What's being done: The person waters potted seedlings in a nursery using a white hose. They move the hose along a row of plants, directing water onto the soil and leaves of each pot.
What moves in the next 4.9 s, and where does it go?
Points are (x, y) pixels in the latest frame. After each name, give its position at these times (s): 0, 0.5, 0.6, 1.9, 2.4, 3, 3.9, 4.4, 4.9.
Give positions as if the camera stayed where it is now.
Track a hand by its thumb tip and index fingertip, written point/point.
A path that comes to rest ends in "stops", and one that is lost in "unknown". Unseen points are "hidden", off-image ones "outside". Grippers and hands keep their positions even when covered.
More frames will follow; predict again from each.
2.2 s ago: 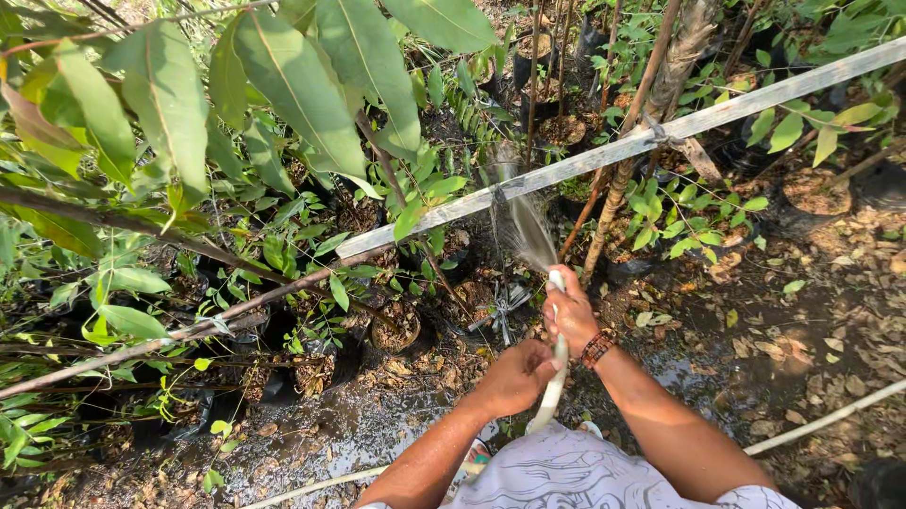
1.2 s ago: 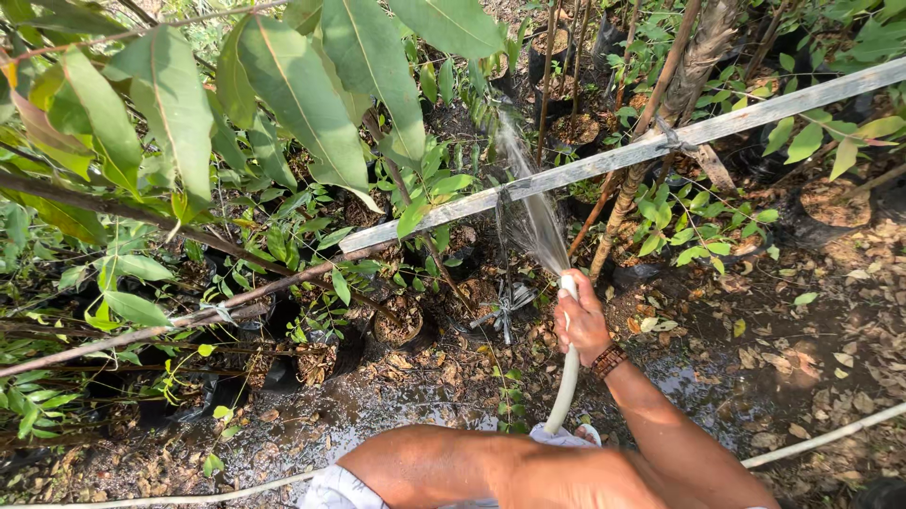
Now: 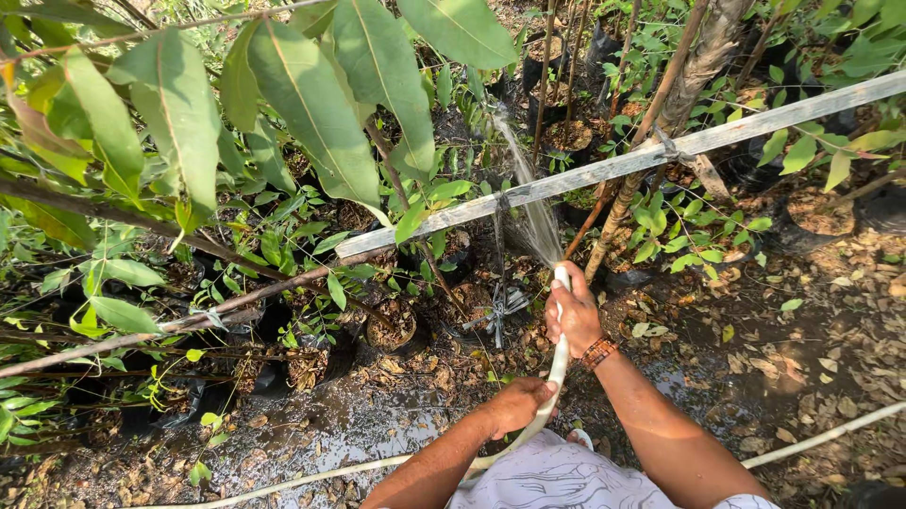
white garden hose: (558, 368) (577, 359) (578, 360) (558, 330) (568, 313) (576, 315) (572, 316) stops
left hand: (554, 384)/(556, 400) (572, 383)/(571, 398) (573, 383)/(571, 398) (553, 359)/(551, 381) (561, 342)/(558, 366) (571, 344)/(567, 367) (568, 344)/(563, 370) stops
right hand: (555, 284)/(556, 266) (579, 274)/(576, 258) (580, 275)/(577, 258) (561, 235)/(562, 213) (571, 209)/(568, 191) stops

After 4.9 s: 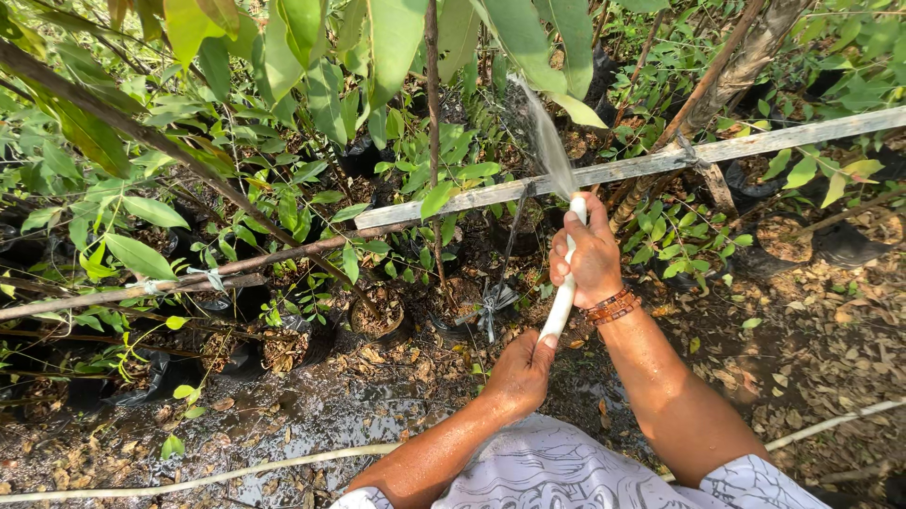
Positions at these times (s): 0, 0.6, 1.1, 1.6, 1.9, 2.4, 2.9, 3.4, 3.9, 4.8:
white garden hose: (559, 310) (560, 310) (560, 311) (561, 312) (544, 322) (535, 328) (527, 325) (519, 324) (515, 325) (504, 325)
left hand: (553, 336)/(545, 362) (553, 337)/(545, 362) (554, 338)/(547, 361) (554, 339)/(549, 363) (540, 346)/(537, 373) (530, 353)/(530, 377) (522, 352)/(522, 376) (512, 352)/(510, 376) (508, 351)/(507, 377) (496, 350)/(496, 374)
right hand: (571, 215)/(572, 196) (574, 214)/(572, 196) (572, 214)/(569, 199) (572, 216)/(570, 200) (548, 227)/(551, 206) (538, 232)/(541, 211) (532, 234)/(536, 209) (526, 235)/(536, 210) stops

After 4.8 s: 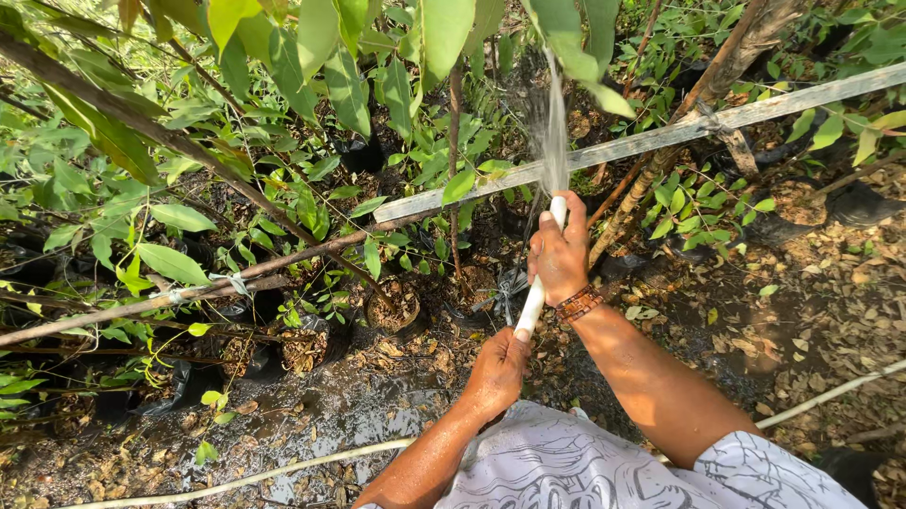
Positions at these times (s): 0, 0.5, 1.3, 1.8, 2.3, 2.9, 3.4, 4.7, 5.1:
white garden hose: (531, 307) (520, 308) (498, 327) (483, 328) (475, 328) (469, 319) (464, 313) stops
left hand: (524, 332)/(525, 356) (513, 333)/(516, 357) (275, 395)/(228, 344) (173, 355)/(143, 299) (267, 363)/(260, 315) (443, 346)/(468, 379) (444, 344)/(456, 378) (434, 342)/(445, 380) (436, 342)/(444, 381)
right hand: (546, 216)/(553, 193) (533, 216)/(542, 194) (513, 218)/(525, 197) (495, 226)/(506, 203) (491, 224)/(502, 202) (484, 213)/(492, 190) (481, 208)/(491, 185) (482, 206)/(494, 191) (483, 207)/(496, 191)

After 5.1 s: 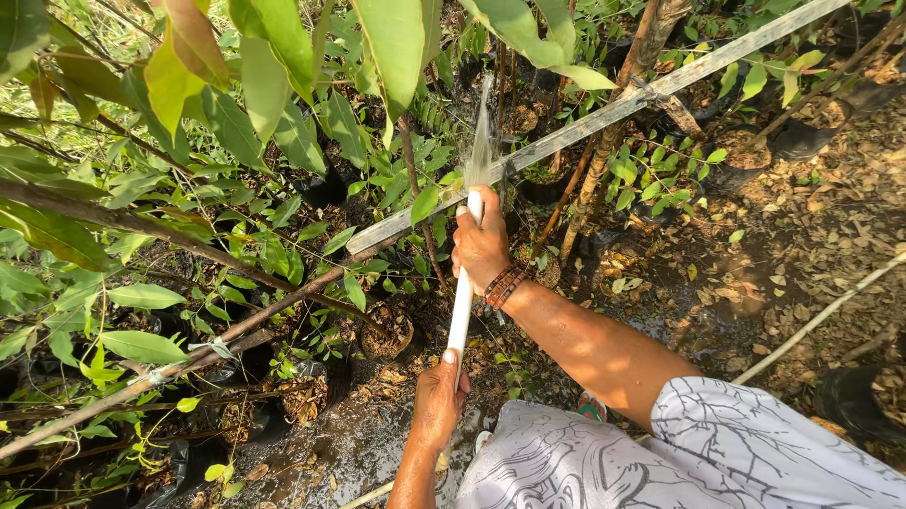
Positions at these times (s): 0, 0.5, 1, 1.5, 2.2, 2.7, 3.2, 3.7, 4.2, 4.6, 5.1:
white garden hose: (460, 315) (460, 314) (471, 316) (490, 312) stops
left hand: (447, 352)/(464, 390) (448, 351)/(465, 388) (460, 351)/(474, 389) (475, 349)/(485, 387) stops
right hand: (461, 209)/(470, 190) (458, 207)/(464, 186) (471, 208)/(477, 185) (498, 208)/(508, 184) stops

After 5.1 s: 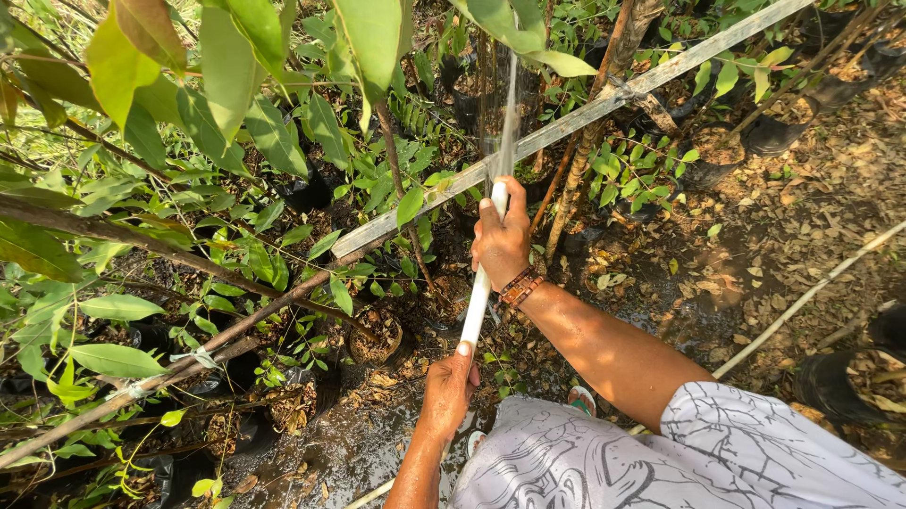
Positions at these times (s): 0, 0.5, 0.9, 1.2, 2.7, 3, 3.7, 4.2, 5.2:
white garden hose: (476, 308) (474, 309) (474, 308) (474, 308) (613, 337) (648, 329) (670, 294) (656, 280) (785, 211)
left hand: (461, 346)/(474, 385) (461, 346)/(474, 384) (461, 345)/(474, 385) (461, 346)/(473, 384) (593, 367)/(575, 405) (633, 362)/(611, 398) (658, 324)/(627, 361) (642, 311)/(618, 347) (796, 226)/(750, 266)
right hand: (482, 203)/(494, 179) (481, 201)/(491, 179) (481, 202)/(491, 177) (481, 202)/(490, 180) (646, 244)/(648, 231) (679, 236)/(678, 219) (702, 197)/(698, 186) (691, 188)/(685, 176) (785, 141)/(780, 127)

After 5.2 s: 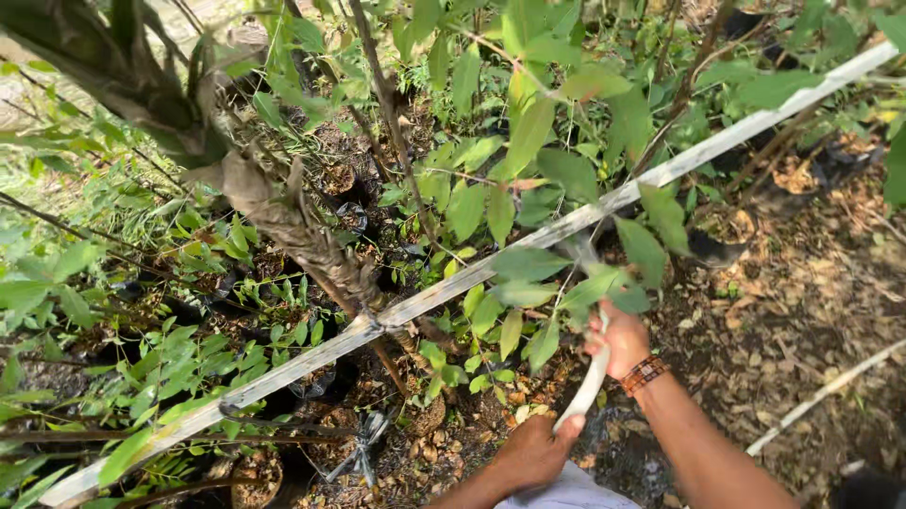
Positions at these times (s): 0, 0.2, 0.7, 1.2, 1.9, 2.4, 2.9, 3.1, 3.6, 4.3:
white garden hose: (589, 387) (606, 370) (610, 346) (584, 330) (568, 366) (583, 350) (590, 381) (594, 352) (576, 342) (574, 366)
left hand: (578, 418)/(550, 449) (600, 398)/(569, 434) (611, 379)/(587, 404) (603, 384)/(580, 378) (556, 425)/(547, 421) (600, 425)/(585, 406) (603, 401)/(586, 446) (604, 386)/(585, 423) (579, 381)/(563, 417) (581, 397)/(572, 437)
right hand: (600, 304)/(601, 285) (618, 288)/(616, 274) (607, 259)/(600, 261) (569, 275)/(564, 261) (554, 274)/(546, 257) (565, 276)/(556, 261) (567, 253)/(555, 252) (571, 250)/(561, 257) (560, 262)/(553, 244) (554, 274)/(553, 279)

